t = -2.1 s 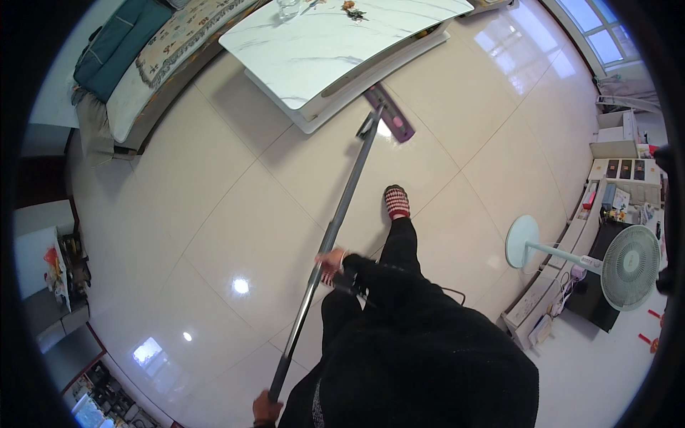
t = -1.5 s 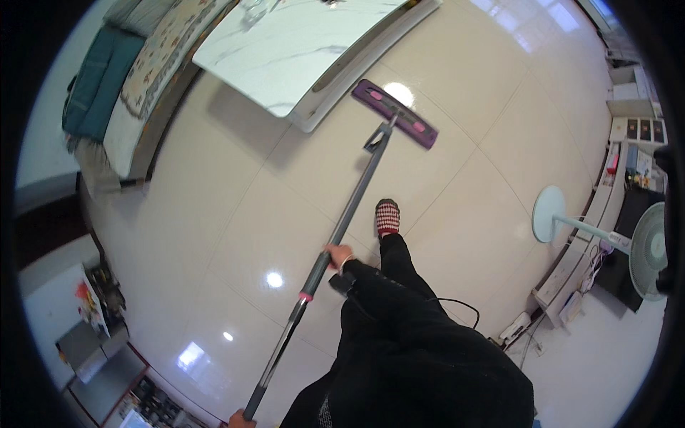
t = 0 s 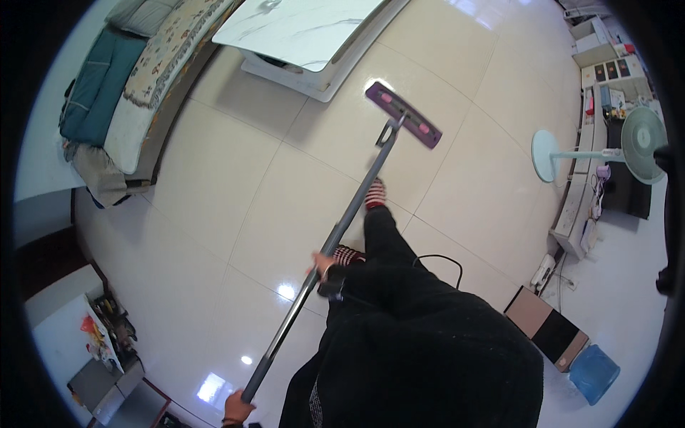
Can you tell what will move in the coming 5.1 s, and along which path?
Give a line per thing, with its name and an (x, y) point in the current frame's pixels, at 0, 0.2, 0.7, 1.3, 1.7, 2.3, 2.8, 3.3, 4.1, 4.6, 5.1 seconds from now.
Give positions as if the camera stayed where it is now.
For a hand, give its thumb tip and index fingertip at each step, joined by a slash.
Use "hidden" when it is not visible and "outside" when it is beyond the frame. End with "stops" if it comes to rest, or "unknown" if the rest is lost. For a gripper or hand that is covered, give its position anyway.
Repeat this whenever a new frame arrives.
purple flat mop with gray pole: (337, 233) (323, 250) (345, 95) (226, 242) (177, 278) (131, 172) (133, 228) (150, 309) (121, 228) (139, 310) (133, 320)
left hand: (256, 407)/(250, 399) (250, 417)/(246, 414) (254, 259)/(244, 249) (154, 350)/(150, 345) (153, 394)/(147, 389) (116, 298)/(112, 294) (138, 346)/(135, 342) (167, 414)/(163, 412) (125, 328)/(123, 323) (141, 387)/(137, 383) (146, 400)/(143, 399)
right hand: (314, 249)/(314, 255) (297, 277)/(301, 282) (342, 115)/(342, 124) (240, 240)/(244, 244) (181, 291)/(184, 295) (159, 171)/(159, 180) (154, 226)/(159, 233) (153, 320)/(156, 324) (145, 220)/(148, 228) (149, 311)/(154, 315) (139, 326)/(142, 328)

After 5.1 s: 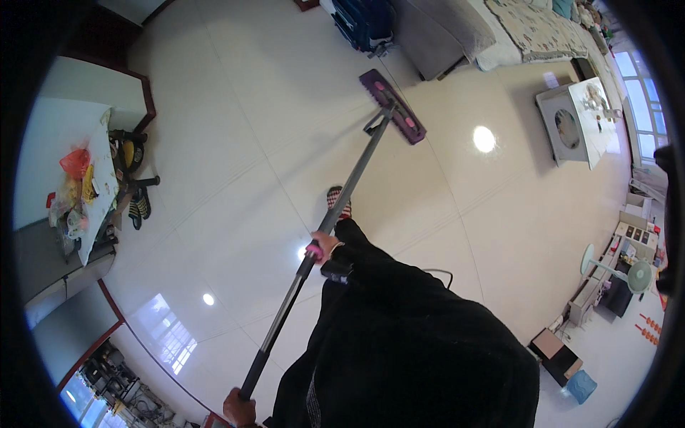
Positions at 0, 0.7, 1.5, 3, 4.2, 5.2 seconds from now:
purple flat mop with gray pole: (331, 217) (346, 136) (231, 290) (314, 325) (540, 255) (357, 357)
left hand: (249, 401)/(240, 397) (224, 333)/(216, 323) (160, 415)/(155, 411) (216, 424)/(210, 420) (488, 324)/(482, 317) outside
right hand: (311, 231)/(309, 237) (340, 143)/(339, 153) (210, 302)/(214, 307) (298, 334)/(297, 337) (514, 251)/(510, 252) (356, 367)/(353, 368)

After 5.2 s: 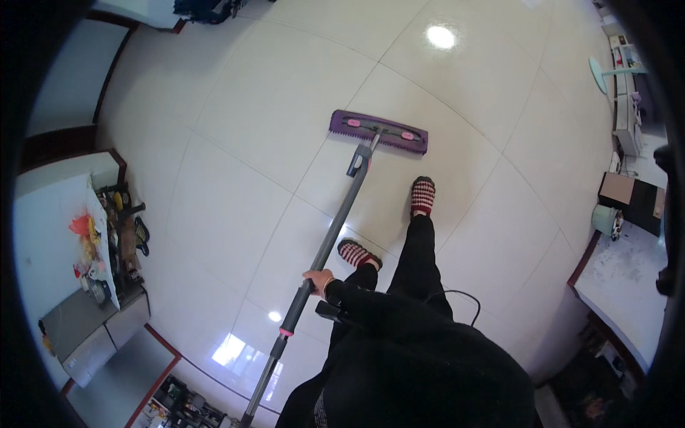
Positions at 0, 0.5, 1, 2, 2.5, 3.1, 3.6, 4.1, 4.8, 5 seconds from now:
purple flat mop with gray pole: (319, 262) (468, 55) (518, 63) (423, 216) (577, 106) (471, 221) (437, 288) (582, 145) (565, 196) (491, 279)
left hand: outside (394, 196)/(378, 183) (483, 174)/(479, 167) (322, 385)/(310, 382) (546, 192)/(542, 193) (358, 359)/(352, 352) outside (540, 238)/(535, 234) (493, 303)/(488, 295) (400, 414)/(395, 410)
right hand: (306, 270)/(307, 274) (430, 92)/(425, 97) (479, 111)/(474, 117) (405, 235)/(403, 240) (548, 128)/(543, 130) (417, 285)/(415, 287) (433, 298)/(431, 300) (553, 175)/(550, 176) (526, 247)/(522, 248) (482, 293)/(478, 297)

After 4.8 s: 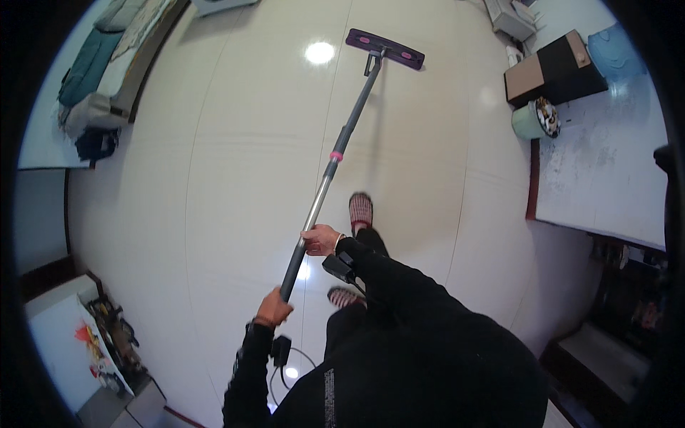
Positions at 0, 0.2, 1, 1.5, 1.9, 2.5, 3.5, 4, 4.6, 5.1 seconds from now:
purple flat mop with gray pole: (344, 139) (321, 278) (420, 180) (487, 156) (402, 301) (497, 239) (456, 277) (323, 301) (523, 314) (567, 299)
left hand: (289, 308)/(284, 300) outside/(277, 427) (323, 378)/(313, 371) (416, 313)/(404, 299) outside (349, 373)/(355, 372) (288, 375)/(291, 368) (124, 367)/(120, 357) (449, 380)/(445, 364) (549, 336)/(552, 311)
right hand: (303, 231)/(306, 233) (307, 297)/(310, 302) (404, 183)/(402, 189) (460, 159)/(457, 167) (373, 315)/(373, 318) (465, 233)/(458, 234) (431, 265)/(426, 268) (305, 307)/(301, 310) (484, 298)/(478, 303) (540, 275)/(536, 280)

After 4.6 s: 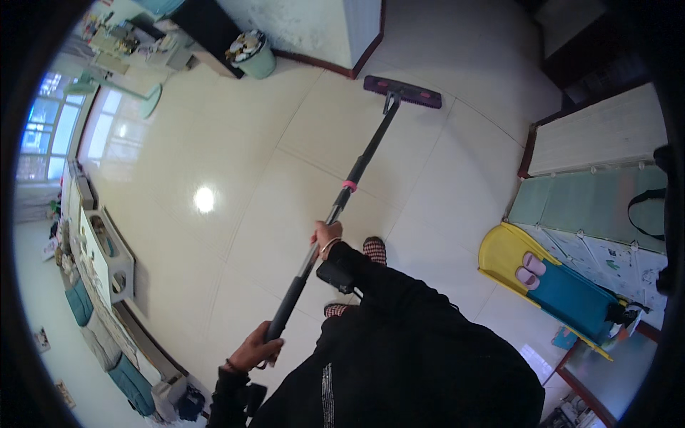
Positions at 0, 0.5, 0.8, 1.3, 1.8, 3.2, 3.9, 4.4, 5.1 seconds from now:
purple flat mop with gray pole: (358, 170) (372, 81) (382, 33) outside outside outside outside (442, 20) (454, 2)
left hand: (282, 345)/(278, 334) (275, 214)/(275, 182) (304, 105)/(304, 91) (370, 7)/(363, 7) outside outside outside (563, 82)/(552, 75) outside
right hand: (317, 221)/(321, 228) (327, 127)/(330, 134) (347, 76)/(350, 80) (378, 18)/(381, 19) outside outside/(395, 1) outside/(410, 1) (430, 41)/(431, 45) (442, 6)/(442, 9)

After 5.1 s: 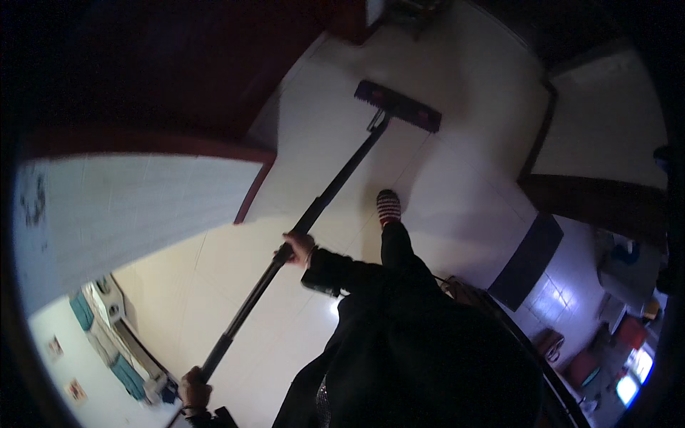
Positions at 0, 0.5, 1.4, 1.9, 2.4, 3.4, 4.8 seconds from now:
purple flat mop with gray pole: (314, 213) (379, 130) (292, 180) (320, 25) (306, 71) (364, 163) (430, 52)
left hand: (211, 389)/(203, 381) (280, 320)/(269, 304) (192, 341)/(191, 340) (179, 139)/(176, 130) (170, 244)/(168, 232) (270, 354)/(264, 348) (394, 203)/(379, 195)
right hand: (284, 235)/(286, 236) (354, 149)/(357, 153) (282, 196)/(283, 199) (327, 50)/(328, 53) (293, 101)/(295, 104) (336, 192)/(340, 191) (413, 72)/(414, 74)

